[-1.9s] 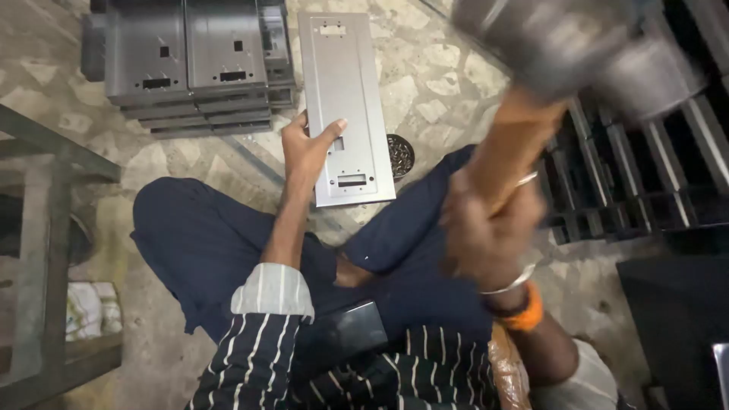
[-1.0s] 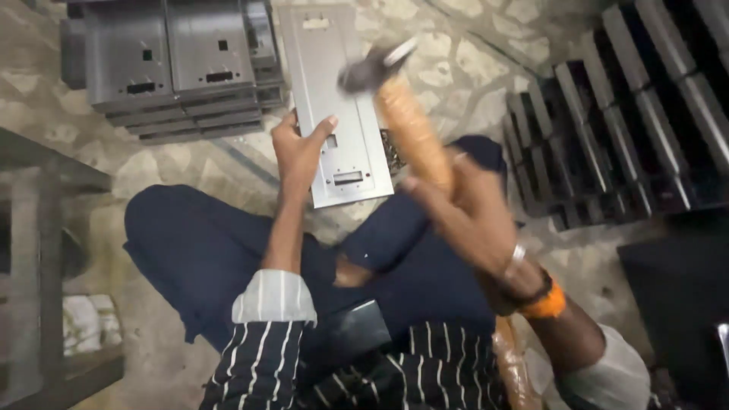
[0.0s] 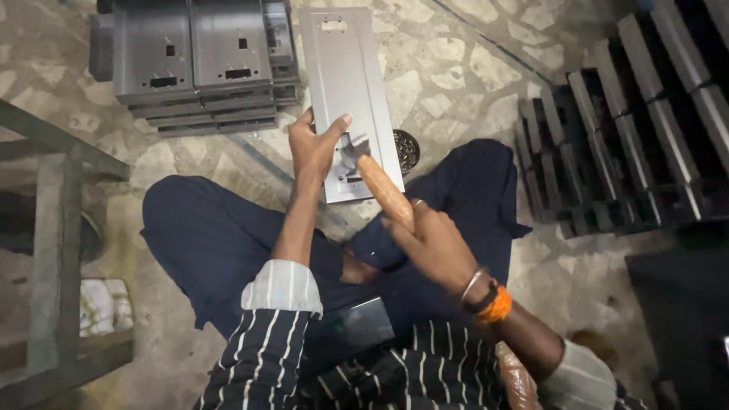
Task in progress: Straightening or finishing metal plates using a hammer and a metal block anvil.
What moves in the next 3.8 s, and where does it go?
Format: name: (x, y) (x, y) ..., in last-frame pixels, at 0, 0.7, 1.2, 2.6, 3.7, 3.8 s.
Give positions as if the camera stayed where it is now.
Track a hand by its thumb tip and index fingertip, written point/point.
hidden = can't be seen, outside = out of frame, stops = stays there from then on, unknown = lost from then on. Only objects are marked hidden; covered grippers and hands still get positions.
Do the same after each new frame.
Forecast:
wooden-handled hammer: (384, 190) (424, 117) (437, 115) stops
silver metal plate with cutouts: (350, 105) (349, 98) (350, 96) (282, 122) (287, 125) (288, 125)
left hand: (346, 119)/(335, 107) (346, 113)/(335, 103) (349, 114)/(336, 106) (290, 143)/(324, 147) (300, 150)/(323, 148) (302, 150)/(325, 149)
right hand: (387, 222)/(405, 217) (418, 128)/(425, 100) (396, 108)/(392, 118) (386, 148)/(393, 145) (357, 167)/(343, 160) (354, 164)/(344, 156)

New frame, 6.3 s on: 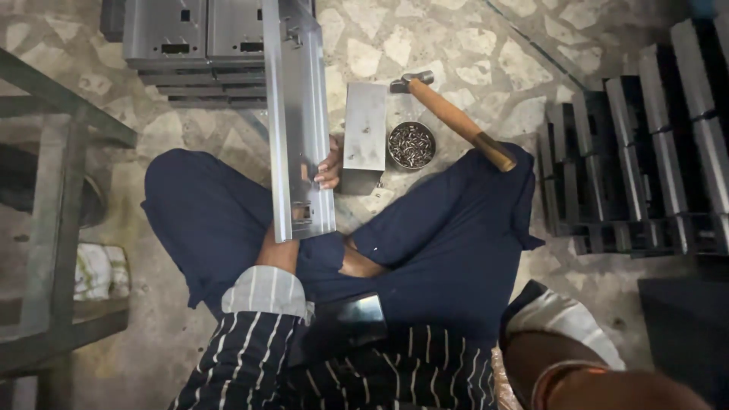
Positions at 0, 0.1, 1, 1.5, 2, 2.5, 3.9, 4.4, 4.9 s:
silver metal plate with cutouts: (301, 114) (299, 115) (304, 113) (342, 85) (373, 72) (368, 96) stops
left hand: (301, 146)/(334, 147) (298, 146)/(330, 146) (301, 144)/(334, 143) (302, 44)/(313, 77) (346, 64)/(349, 74) (339, 106)/(341, 101) (350, 104)/(344, 104) stops

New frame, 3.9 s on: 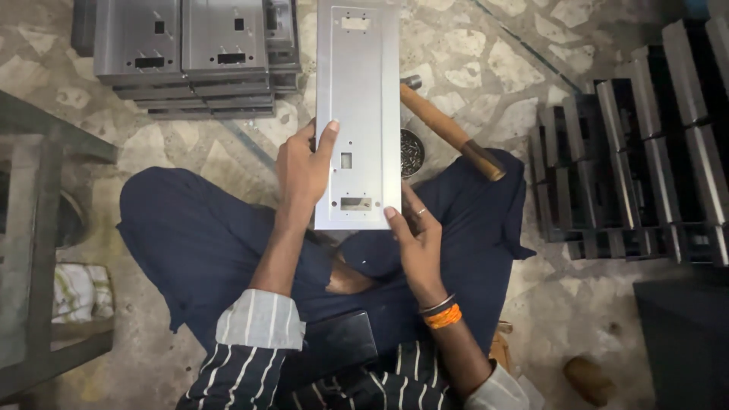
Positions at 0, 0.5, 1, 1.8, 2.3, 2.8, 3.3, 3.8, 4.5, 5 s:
wooden-handled hammer: (447, 128) (447, 128) (447, 128) (444, 86) (398, 164) (557, 107) (686, 79) (544, 62) (654, 134) (433, 121)
left hand: (335, 124)/(329, 123) (334, 125)/(329, 126) (333, 126)/(328, 128) (326, 124)/(324, 123) (329, 125)/(323, 127) (329, 126)/(327, 129) (326, 126)/(328, 127) (320, 126)/(327, 133) stops
right hand: (388, 211)/(399, 183) (390, 209)/(399, 181) (392, 207)/(399, 181) (437, 106)/(448, 97) (399, 195)/(420, 188) (472, 151)/(479, 142) (517, 121)/(515, 125) (473, 131)/(488, 122) (492, 176)/(500, 165) (417, 157)/(430, 159)

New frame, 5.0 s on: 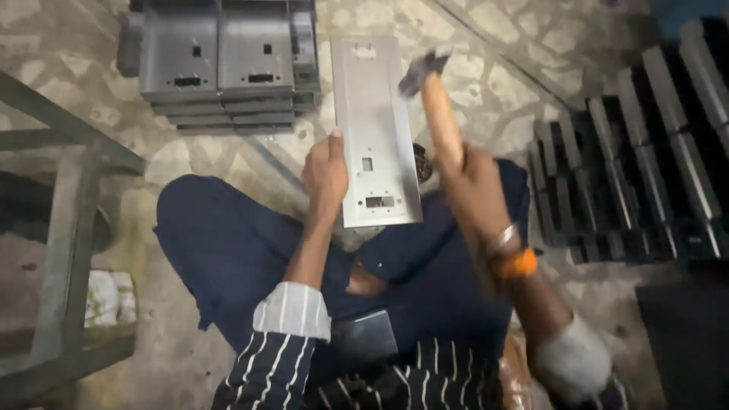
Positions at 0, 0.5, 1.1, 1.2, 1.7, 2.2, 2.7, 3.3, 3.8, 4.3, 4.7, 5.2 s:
wooden-handled hammer: (442, 125) (434, 129) (427, 124) (426, 124) (421, 120) (421, 120) (421, 120) (421, 120) (421, 120) (421, 120) hidden hidden
silver metal plate with cutouts: (375, 130) (371, 130) (357, 96) (348, 83) (177, 21) (204, 15) (207, 12) (222, 25) (222, 25) (222, 25) (222, 25) (233, 46)
left hand: (335, 134)/(341, 144) (333, 132)/(340, 143) (319, 113)/(334, 118) (312, 106)/(328, 110) (217, 81)/(225, 72) (177, 66)/(173, 55) (160, 66)/(172, 48) (205, 101)/(205, 97) (378, 96)/(368, 86) (323, 64)/(322, 62) (199, 28)/outside (173, 22)/outside
right hand: (428, 158)/(439, 162) (437, 151)/(439, 134) (393, 95)/(385, 99) (387, 75)/(376, 83) (244, 48)/(249, 33) (221, 50)/(224, 39) (226, 49)/(229, 40) (254, 60)/(250, 50) (406, 99)/(407, 94) (368, 90)/(367, 86) (299, 36)/(287, 10) (305, 12)/outside

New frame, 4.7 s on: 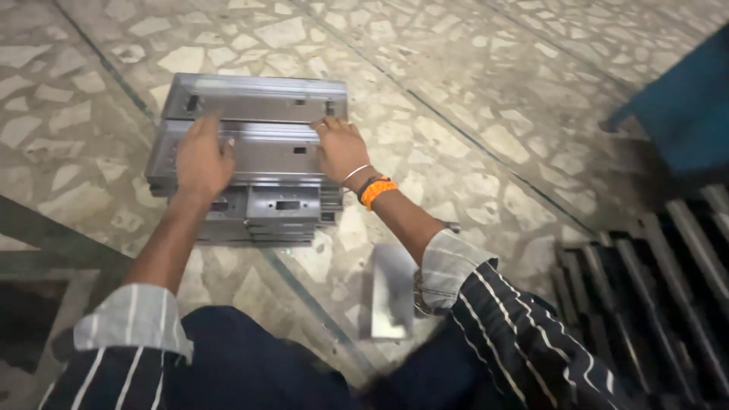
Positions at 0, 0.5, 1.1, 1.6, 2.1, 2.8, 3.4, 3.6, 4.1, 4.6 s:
left hand: (229, 143)/(218, 111) (208, 136)/(201, 114) (210, 130)/(199, 116) (204, 135)/(192, 119) (144, 141)/(147, 139) (209, 231)/(229, 225) (214, 217)/(231, 201) (216, 220)/(233, 208) (212, 222)/(234, 219) (212, 222)/(233, 229)
right hand: (322, 151)/(313, 129) (329, 130)/(317, 120) (323, 127)/(318, 124) (322, 134)/(317, 121) (350, 116)/(360, 116) (260, 136)/(260, 110) (263, 126)/(258, 115) stops

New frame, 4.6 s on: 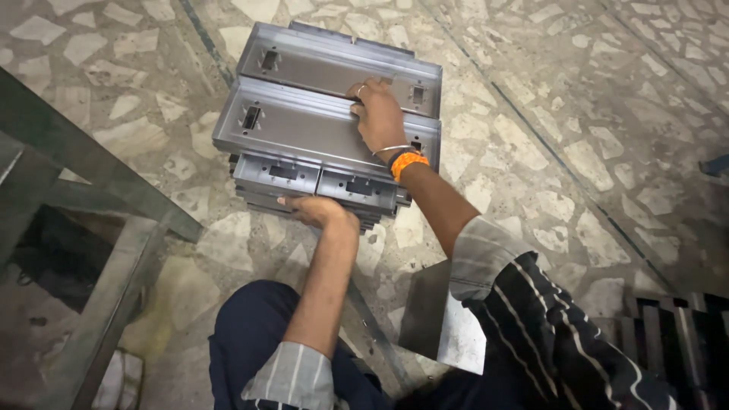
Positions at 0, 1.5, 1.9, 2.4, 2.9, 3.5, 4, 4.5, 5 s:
silver metal plate with cutouts: hidden outside outside outside outside (695, 324) (539, 307) (511, 249) (419, 228)
left hand: (280, 204)/(294, 210) outside outside outside outside (564, 297)/(610, 322) (525, 332)/(526, 315) (477, 282)/(485, 268) (410, 297)/(452, 278)
right hand: (354, 109)/(350, 98) outside outside outside outside outside (603, 400)/(611, 343) (572, 380)/(578, 338) (506, 328)/(502, 315)

